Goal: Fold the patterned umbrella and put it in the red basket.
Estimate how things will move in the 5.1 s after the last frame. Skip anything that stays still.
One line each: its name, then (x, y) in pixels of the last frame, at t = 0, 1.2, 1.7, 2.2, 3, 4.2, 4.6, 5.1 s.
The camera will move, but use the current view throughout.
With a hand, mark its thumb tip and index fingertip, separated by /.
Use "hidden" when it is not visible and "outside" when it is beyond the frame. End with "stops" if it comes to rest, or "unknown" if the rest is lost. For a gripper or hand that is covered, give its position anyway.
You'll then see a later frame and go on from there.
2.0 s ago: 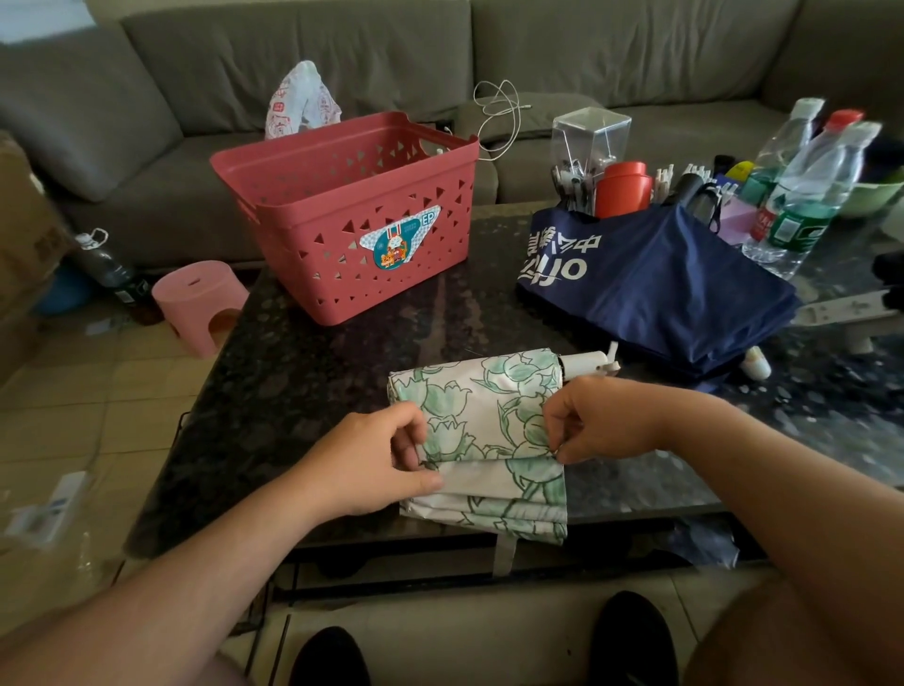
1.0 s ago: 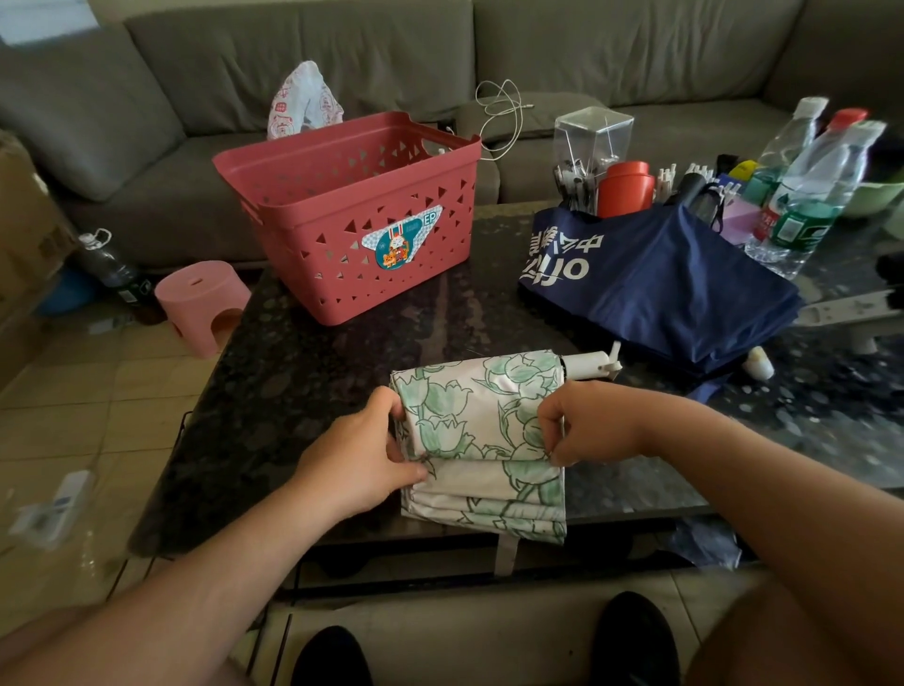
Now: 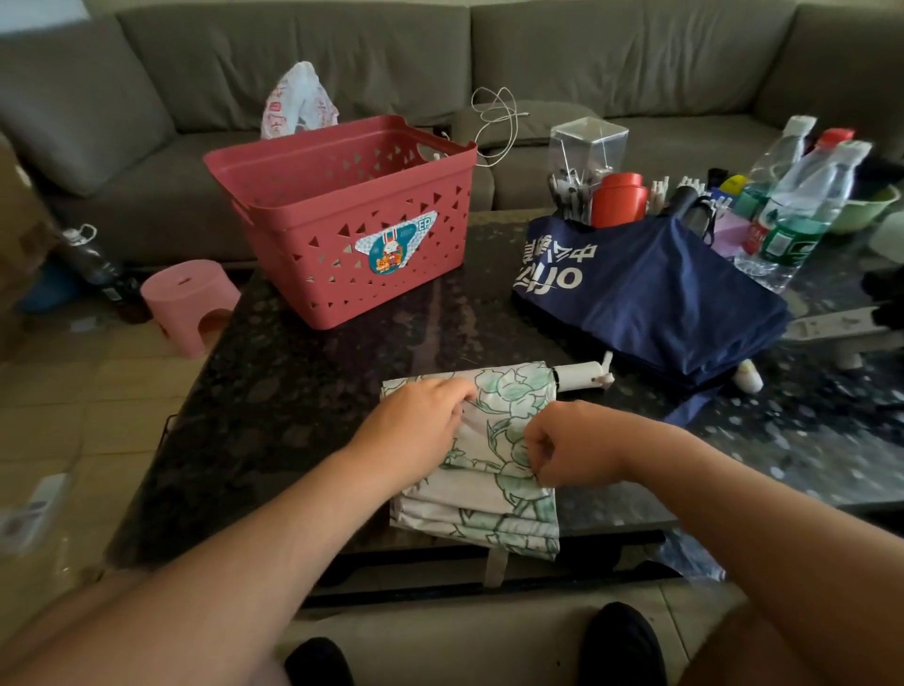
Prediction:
white umbrella with green floral pattern: (483, 441) (484, 435) (482, 441) (485, 444) (473, 446) (479, 438) (475, 419) (467, 418)
left hand: (455, 412)/(475, 397) (476, 387)/(466, 345) (473, 444)/(453, 393) (476, 443)/(444, 397) (441, 466)/(440, 411) (432, 454)/(435, 411) (422, 462)/(415, 439) (411, 462)/(413, 430)
right hand: (545, 476)/(540, 475) (484, 424)/(482, 361) (482, 432)/(474, 366) (491, 442)/(493, 383) (488, 430)/(494, 393) (525, 462)/(512, 441) (504, 431)/(495, 376) (512, 423)/(496, 385)

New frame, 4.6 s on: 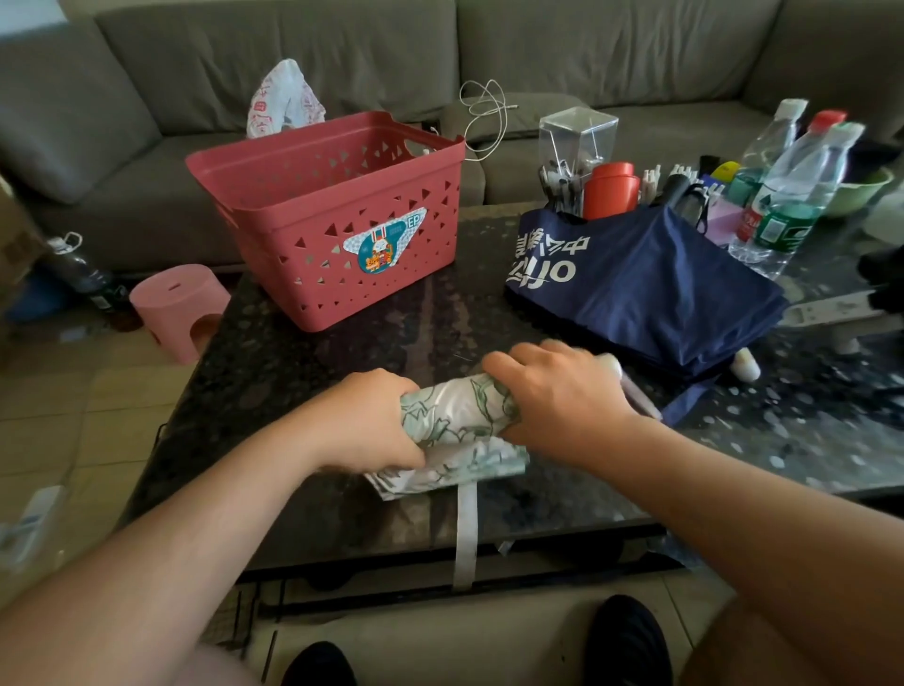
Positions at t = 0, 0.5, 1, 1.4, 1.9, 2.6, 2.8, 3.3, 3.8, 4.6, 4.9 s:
white umbrella with green floral pattern: (469, 419) (461, 417) (445, 362) (444, 352) (450, 347) (449, 356) (440, 367) (454, 379) (462, 394) (449, 407) (452, 415)
left hand: (416, 464)/(409, 441) (405, 465)/(407, 432) (400, 399)/(380, 387) (404, 394)/(381, 385) (413, 380)/(394, 369) (404, 380)/(393, 361) (418, 389)/(405, 368) (423, 420)/(407, 398) (402, 412)/(417, 382) (383, 459)/(369, 443) (432, 451)/(444, 348)
right hand: (500, 429)/(488, 374) (507, 421)/(490, 383) (500, 391)/(495, 309) (501, 336)/(513, 334) (509, 318)/(516, 323) (510, 319)/(517, 318) (447, 374)/(449, 318) (500, 384)/(484, 340) (511, 428)/(493, 399) (486, 425)/(480, 389) (469, 430)/(465, 400)

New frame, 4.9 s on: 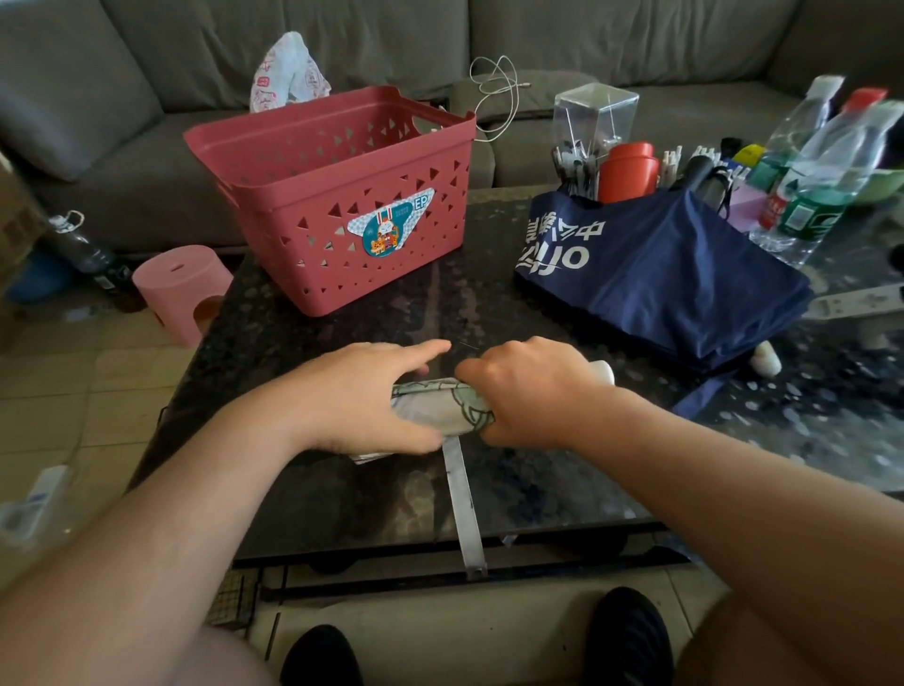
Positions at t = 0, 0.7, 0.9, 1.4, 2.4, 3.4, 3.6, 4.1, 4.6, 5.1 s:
white umbrella with green floral pattern: (459, 406) (471, 386) (465, 371) (472, 372) (465, 379) (469, 383) (471, 388) (475, 383) (493, 326) (499, 307)
left hand: (438, 444)/(452, 336) (418, 394)/(423, 363) (408, 394)/(405, 377) (398, 405)/(406, 392) (412, 425)/(415, 403) (415, 426)/(419, 402) (432, 406)/(425, 381) (414, 416)/(401, 402) (416, 348)/(391, 316) (476, 380)/(489, 388)
right hand: (477, 421)/(473, 391) (509, 416)/(505, 382) (501, 394)/(481, 340) (516, 403)/(468, 321) (490, 391)/(491, 356) (496, 396)/(486, 359) (498, 406)/(497, 377) (498, 406)/(488, 357) (517, 369)/(519, 333) (503, 361)/(518, 333)

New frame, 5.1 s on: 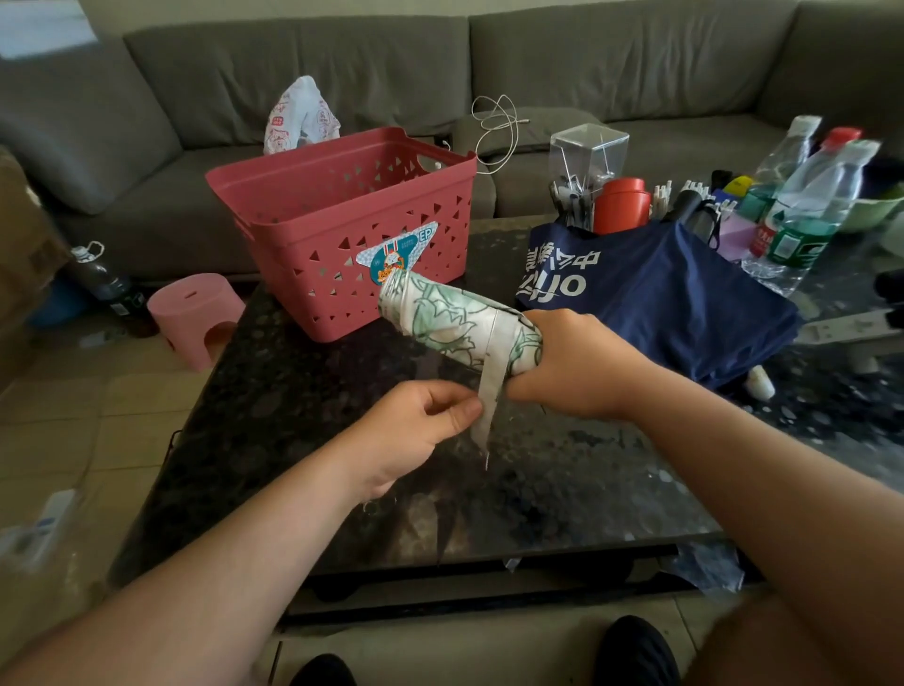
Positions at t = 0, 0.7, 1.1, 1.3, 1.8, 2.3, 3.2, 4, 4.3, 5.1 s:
white umbrella with green floral pattern: (497, 335) (534, 303) (510, 324) (483, 361) (470, 462) (469, 444) (418, 392) (413, 414) (399, 421) (395, 427)
left hand: (476, 404)/(489, 412) (452, 410)/(467, 397) (428, 390)/(435, 381) (442, 376)/(443, 374) (456, 462)/(454, 432) (452, 412)/(455, 405) (438, 361)/(445, 337) (434, 375)/(448, 346) (424, 381)/(449, 357) (424, 381)/(460, 383)
right hand: (502, 386)/(516, 360) (537, 359)/(546, 340) (511, 386)/(512, 365) (491, 432)/(468, 398) (517, 518)/(482, 479) (506, 498)/(482, 461) (431, 356)/(448, 332) (487, 381)/(446, 359) (476, 370)/(450, 378) (458, 400)/(446, 381)

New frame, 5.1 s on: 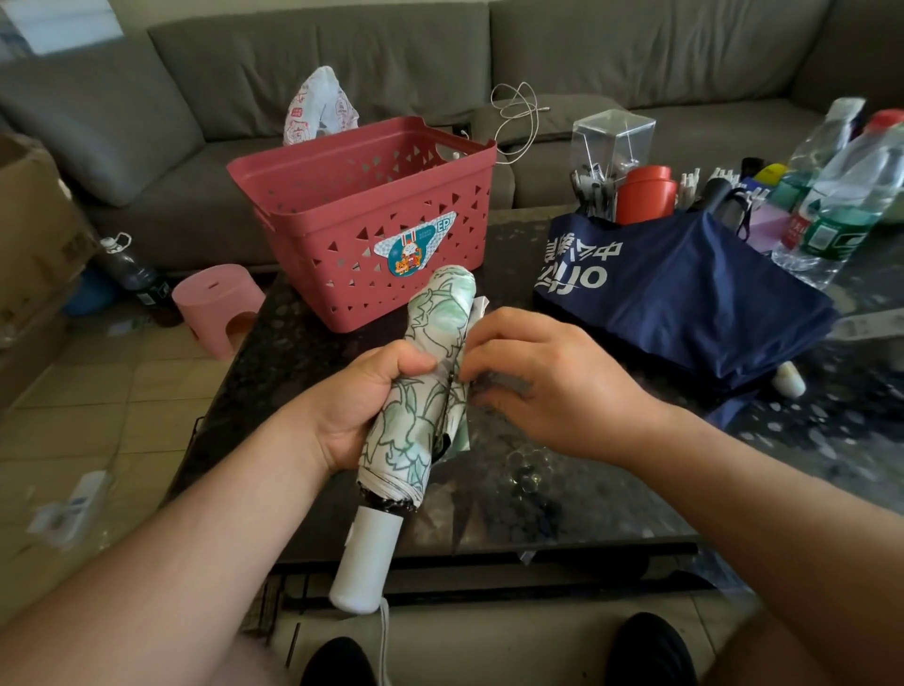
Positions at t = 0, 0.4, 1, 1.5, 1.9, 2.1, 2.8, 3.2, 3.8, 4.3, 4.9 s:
white umbrella with green floral pattern: (412, 417) (412, 421) (422, 418) (429, 416) (430, 428) (431, 429) (446, 388) (482, 384) (467, 390) stops
left hand: (442, 371)/(478, 374) (442, 377)/(486, 379) (465, 400)/(474, 349) (468, 443)/(499, 350) (466, 451)/(498, 393) (465, 455)/(498, 400) (460, 379)/(481, 341) (458, 365)/(481, 333) (441, 328)/(461, 315) (450, 327)/(465, 325) (441, 344)/(466, 323)
right hand: (476, 391)/(464, 372) (481, 382)/(460, 387) (487, 391)/(470, 392) (489, 386)/(463, 400) (482, 387)/(468, 385) (472, 401)/(461, 401) (489, 330)/(509, 330) (451, 387)/(462, 360) (446, 422)/(444, 407) (455, 449)/(431, 406) (441, 455)/(438, 424)

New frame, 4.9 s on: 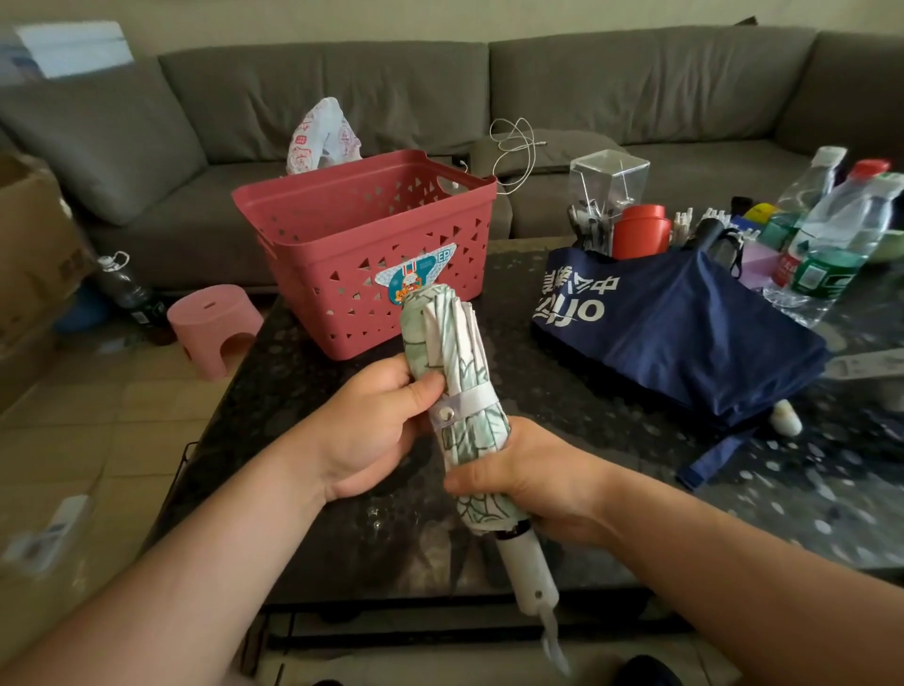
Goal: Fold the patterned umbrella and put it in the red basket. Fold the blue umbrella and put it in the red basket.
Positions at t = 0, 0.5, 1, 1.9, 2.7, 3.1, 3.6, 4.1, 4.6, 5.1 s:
white umbrella with green floral pattern: (472, 434) (443, 472) (438, 443) (414, 444) (414, 447) (416, 435) (413, 409) (409, 363) (387, 156) (371, 236)
left hand: (443, 381)/(468, 359) (452, 331)/(432, 308) (418, 321)/(397, 311) (390, 324)/(373, 311) (392, 329)/(376, 302) (387, 308)/(371, 297) (354, 283)/(349, 289) (289, 277)/(310, 290) (288, 169)/(272, 124) (323, 272)/(301, 253)
right hand: (441, 496)/(439, 463) (438, 525)/(397, 502) (428, 502)/(419, 465) (455, 424)/(456, 423) (429, 404)/(438, 361) (413, 483)/(423, 436) (432, 446)/(414, 391) (516, 389)/(511, 377) (486, 163)/(506, 136) (412, 224)/(422, 213)

